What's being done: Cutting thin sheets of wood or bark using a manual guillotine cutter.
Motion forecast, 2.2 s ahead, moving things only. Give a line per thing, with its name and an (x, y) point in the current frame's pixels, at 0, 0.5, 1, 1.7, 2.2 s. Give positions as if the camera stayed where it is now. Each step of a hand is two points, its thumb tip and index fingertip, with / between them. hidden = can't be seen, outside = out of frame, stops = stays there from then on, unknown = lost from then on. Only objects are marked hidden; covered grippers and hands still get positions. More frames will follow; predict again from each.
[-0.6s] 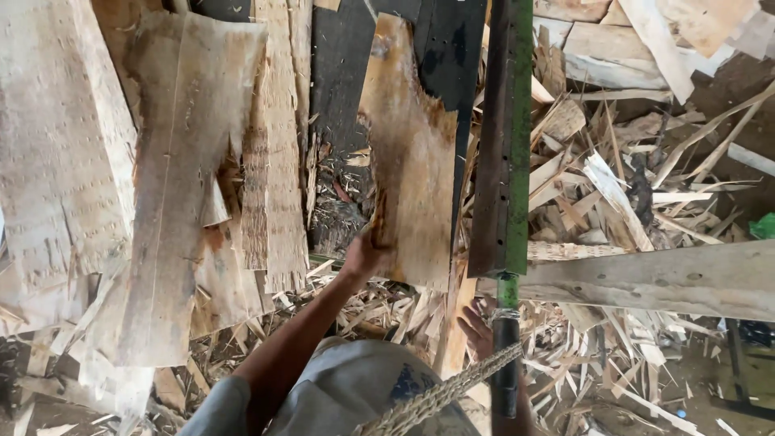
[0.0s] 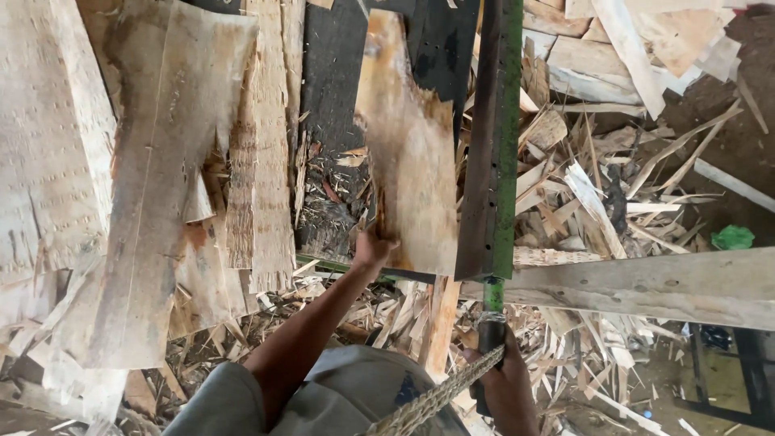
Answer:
jagged golden-brown wood veneer sheet: (409, 155) (425, 135) (423, 133) (403, 160) (384, 170)
green guillotine blade arm with handle: (494, 170) (485, 171) (505, 163) (482, 187) (480, 184)
left hand: (397, 241)/(392, 220) (402, 207)/(400, 191) (405, 205)/(399, 192) (378, 251)/(374, 229) (361, 251)/(360, 238)
right hand: (467, 351)/(483, 328) (455, 344)/(476, 319) (484, 346)/(498, 319) (452, 350)/(469, 335) (459, 352)/(468, 339)

